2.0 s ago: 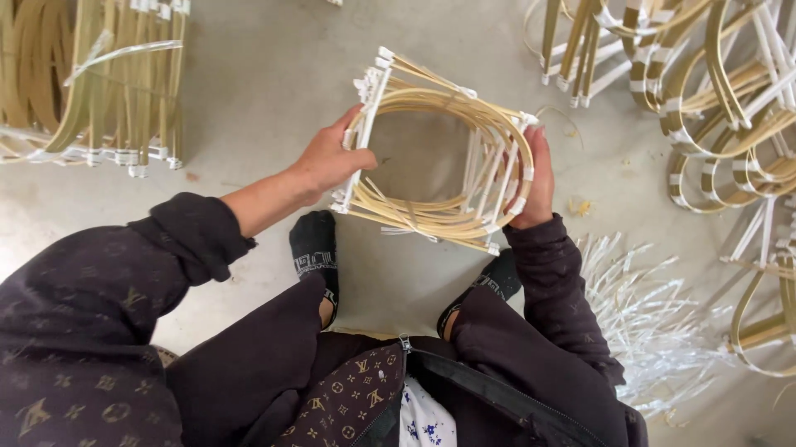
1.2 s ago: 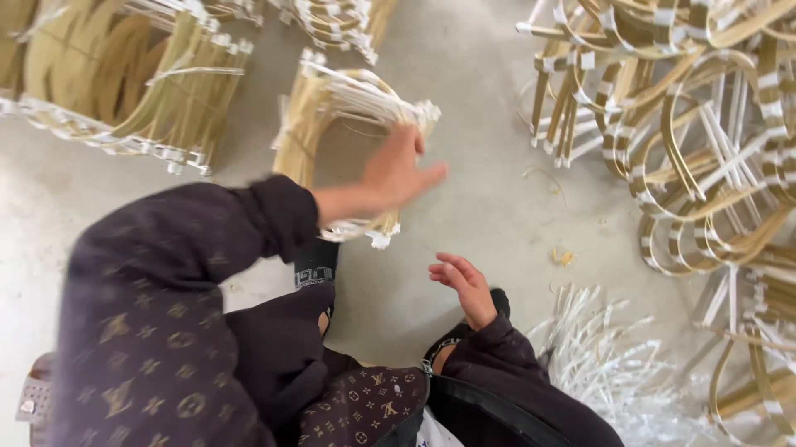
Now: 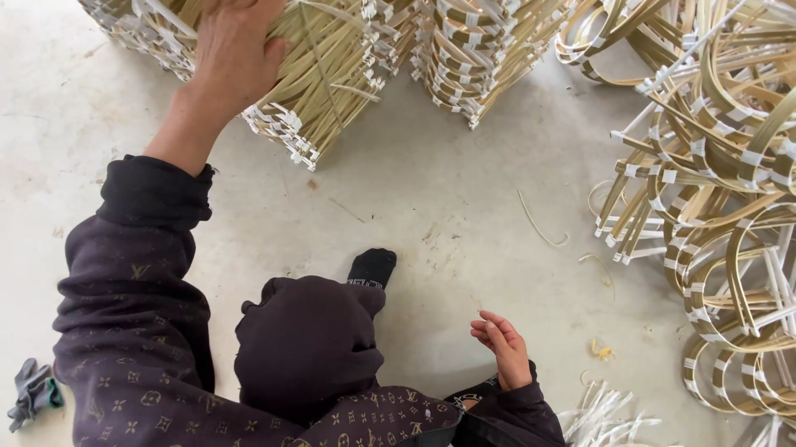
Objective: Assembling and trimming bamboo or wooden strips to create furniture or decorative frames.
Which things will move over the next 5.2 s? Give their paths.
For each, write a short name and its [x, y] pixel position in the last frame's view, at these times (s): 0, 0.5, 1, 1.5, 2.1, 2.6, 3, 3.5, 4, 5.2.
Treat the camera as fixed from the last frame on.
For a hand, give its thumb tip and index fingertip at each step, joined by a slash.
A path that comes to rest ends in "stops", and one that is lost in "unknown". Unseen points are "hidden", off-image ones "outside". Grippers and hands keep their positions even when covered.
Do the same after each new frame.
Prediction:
tied bundle of bamboo frames: [180, 31] [527, 48] [527, 48] [527, 48] [527, 48] hidden hidden hidden hidden hidden
double-strip U-shaped bamboo frame with white crossbar: hidden [670, 215] [670, 215] [623, 230] [573, 262] [522, 249] [544, 274] [600, 237] [618, 204] [643, 323]
U-shaped bamboo frame with white crossbar: hidden hidden hidden [649, 249] [680, 318] outside [765, 325] [765, 325] hidden hidden
U-shaped bamboo frame with white crossbar: hidden hidden hidden [638, 243] [632, 305] [569, 293] [547, 331] [685, 348] outside [780, 387]
left hand: [287, 40]/[285, 13] [372, 103]/[377, 44] [549, 232]/[576, 212] [602, 258]/[594, 212] [526, 259]/[551, 229] [489, 232]/[509, 224] [507, 283]/[526, 263] [501, 249]/[541, 212] [534, 199]/[571, 133] [557, 343]/[556, 339]
right hand: [490, 324]/[480, 314] [504, 338]/[495, 328] [628, 297]/[648, 281] [609, 255]/[606, 248] [694, 340]/[670, 319] outside [594, 333]/[559, 340] [739, 409]/[717, 393] outside [640, 333]/[634, 314]

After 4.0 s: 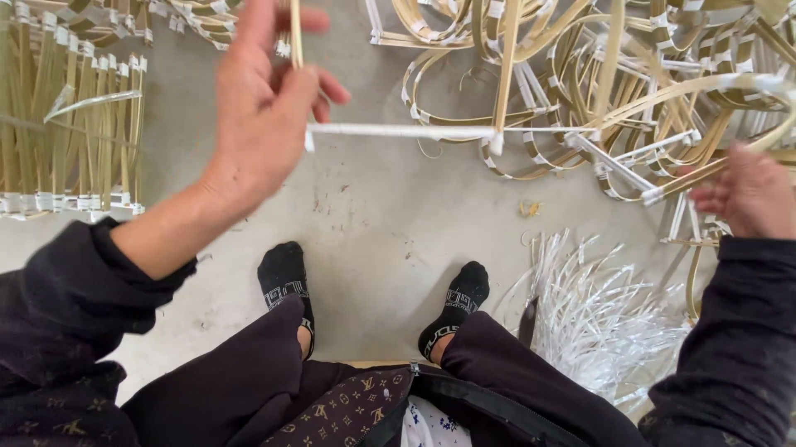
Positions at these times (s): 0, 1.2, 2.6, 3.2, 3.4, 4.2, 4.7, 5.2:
double-strip U-shaped bamboo frame with white crossbar: [400, 62] [517, 167] [493, 254] [472, 171] [486, 159] [567, 190] [582, 186] [581, 220]
U-shaped bamboo frame with white crossbar: [690, 137] [670, 129] stops
knife with dark blade and wooden handle: [527, 328] [527, 328] [527, 328] [531, 309] [536, 309] [535, 282] [517, 285] [507, 277]
left hand: [322, 106]/outside [462, 227]/[466, 220] [433, 224]/[430, 228] [434, 208]/[431, 209] [438, 204]/[435, 204] [442, 204]/[453, 205] [446, 212]/[459, 216] [443, 228]/[458, 230]
right hand: [738, 145]/[724, 173] [530, 173]/[521, 156] [509, 223]/[502, 222] [518, 308]/[538, 300] [519, 309]/[531, 302] [488, 225]/[465, 199] [464, 244]/[450, 207] [472, 248]/[454, 221]

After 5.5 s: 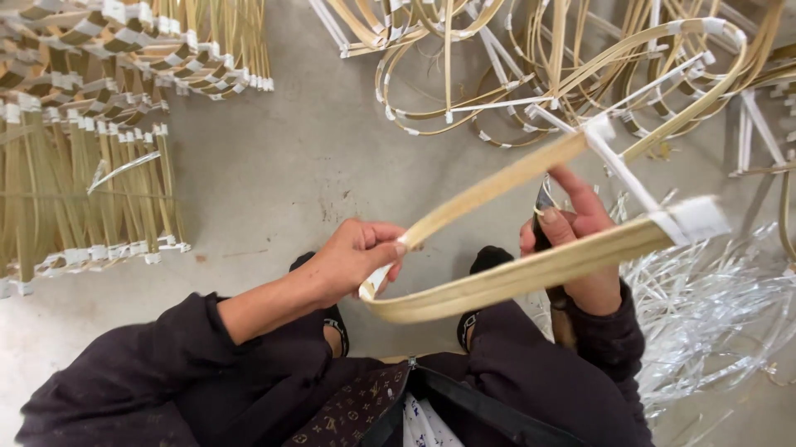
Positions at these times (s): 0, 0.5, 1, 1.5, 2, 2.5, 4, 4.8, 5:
double-strip U-shaped bamboo frame with white crossbar: [529, 223] [545, 215] [537, 244] [531, 201] [529, 218] [540, 225] [539, 258] [511, 263] [510, 267]
knife with dark blade and wooden handle: [551, 267] [495, 290] [499, 291] [526, 279] [508, 282] [487, 291] stops
left hand: [403, 251]/[422, 253] [418, 225]/[438, 215] [416, 230]/[437, 217] [415, 242]/[435, 239] [424, 224]/[435, 232] [427, 222]/[442, 232] [426, 239]/[435, 256] [429, 231]/[443, 238] [428, 240]/[442, 245]
right hand: [535, 216]/[538, 173] [452, 245]/[436, 213] [458, 245]/[440, 218] [490, 221]/[478, 192] [485, 229]/[474, 214] [452, 249]/[446, 218] [465, 248]/[451, 235] [453, 249]/[444, 223] [459, 251]/[449, 225]

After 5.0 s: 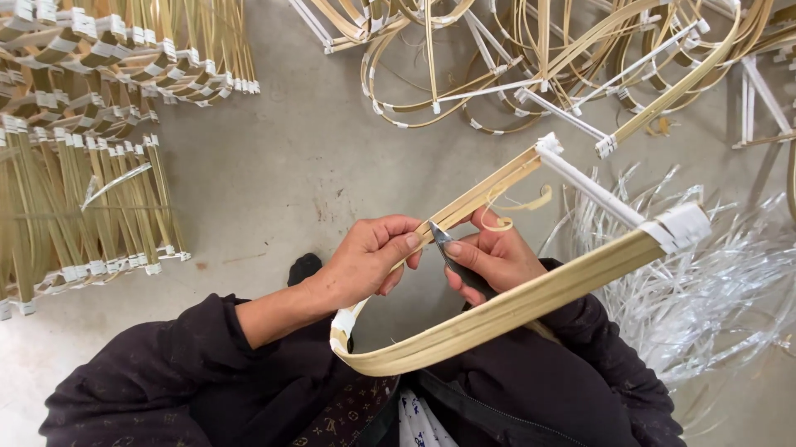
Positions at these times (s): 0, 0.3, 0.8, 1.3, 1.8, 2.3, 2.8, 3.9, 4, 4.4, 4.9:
double-strip U-shaped bamboo frame with white crossbar: [504, 261] [505, 267] [464, 283] [477, 292] [451, 300] [426, 289] [434, 236] [352, 173] [352, 171] [368, 155] [410, 111]
knife with dark blade and wooden handle: [483, 286] [489, 286] [532, 258] [499, 274] [519, 268] [510, 260] [507, 222] hidden hidden [686, 194] [725, 235]
left hand: [419, 237]/[435, 240] [414, 239]/[431, 242] [393, 246]/[407, 252] [396, 242]/[410, 244] [392, 252]/[405, 257] [376, 255]/[390, 259] [384, 243]/[396, 251] [387, 242]/[402, 254] [404, 244]/[419, 255] [414, 237]/[433, 249] [368, 185]/[363, 151]
right hand: [451, 246]/[441, 220] [464, 243]/[450, 224] [516, 212]/[511, 198] [480, 231]/[461, 210] [511, 227]/[489, 211] [504, 227]/[494, 216] [485, 224]/[499, 197] [483, 178]/[471, 154] [477, 161]/[472, 134] outside outside/[795, 180]

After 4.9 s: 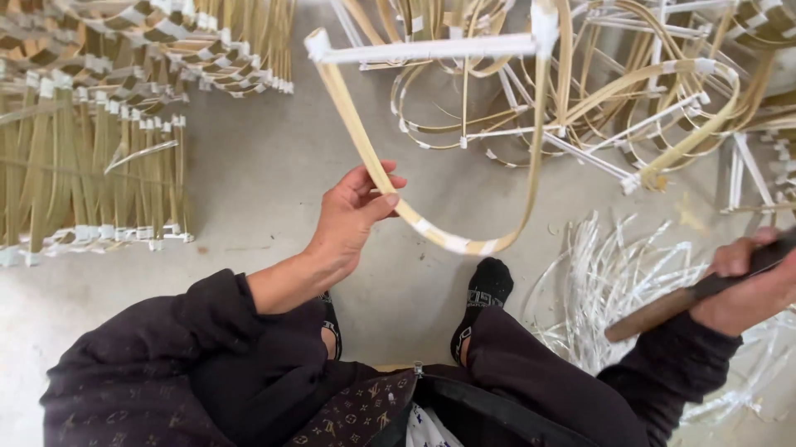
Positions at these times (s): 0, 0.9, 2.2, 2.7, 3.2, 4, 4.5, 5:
double-strip U-shaped bamboo frame with white crossbar: [442, 137] [472, 156] [395, 306] [398, 253] [535, 217] [555, 251] [578, 267] [572, 233]
knife with dark blade and wooden handle: [703, 288] [498, 256] [456, 316] [554, 282] [497, 297] [527, 285] [483, 307] [490, 305]
left hand: [393, 197]/[392, 166] [413, 212]/[411, 201] [453, 201]/[458, 194] [338, 186]/[347, 193] [430, 215]/[450, 227] [424, 229]/[444, 229] [437, 213]/[451, 212] [432, 209]/[448, 208]
right hand: [784, 261]/[764, 246] [506, 222]/[480, 198] [440, 295]/[433, 320] [548, 252]/[517, 238] [468, 245]/[458, 231] [499, 253]/[489, 224] [455, 265]/[444, 225] [462, 260]/[457, 225]

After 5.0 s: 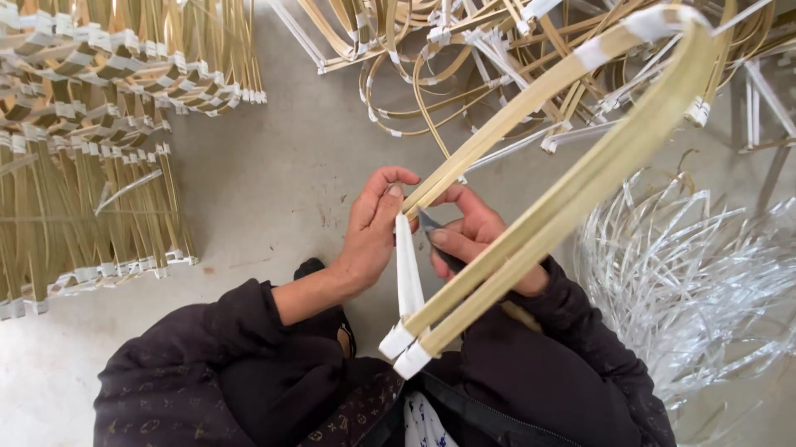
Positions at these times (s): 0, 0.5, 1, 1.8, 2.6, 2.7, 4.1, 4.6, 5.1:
double-strip U-shaped bamboo frame with white crossbar: [547, 186] [515, 191] [522, 221] [507, 215] [509, 245] [509, 257] [467, 266] [462, 275] [456, 276]
knife with dark blade and wooden handle: [473, 276] [479, 272] [483, 269] [482, 271] [479, 264] [494, 258] [498, 262] [514, 249] [506, 253]
left hand: [397, 187]/[414, 182] [385, 196]/[400, 195] [386, 201]/[400, 199] [407, 207]/[425, 221] [397, 220]/[413, 242] [396, 222]/[412, 244] [378, 233]/[392, 253] [369, 240]/[383, 262] [362, 237]/[377, 259]
right hand: [436, 234]/[429, 198] [440, 224]/[430, 195] [452, 223]/[442, 196] [451, 229]/[441, 197] [456, 227]/[443, 213] [469, 218]/[458, 201] [482, 213]/[475, 194] [502, 203]/[507, 175] [493, 202]/[497, 172]

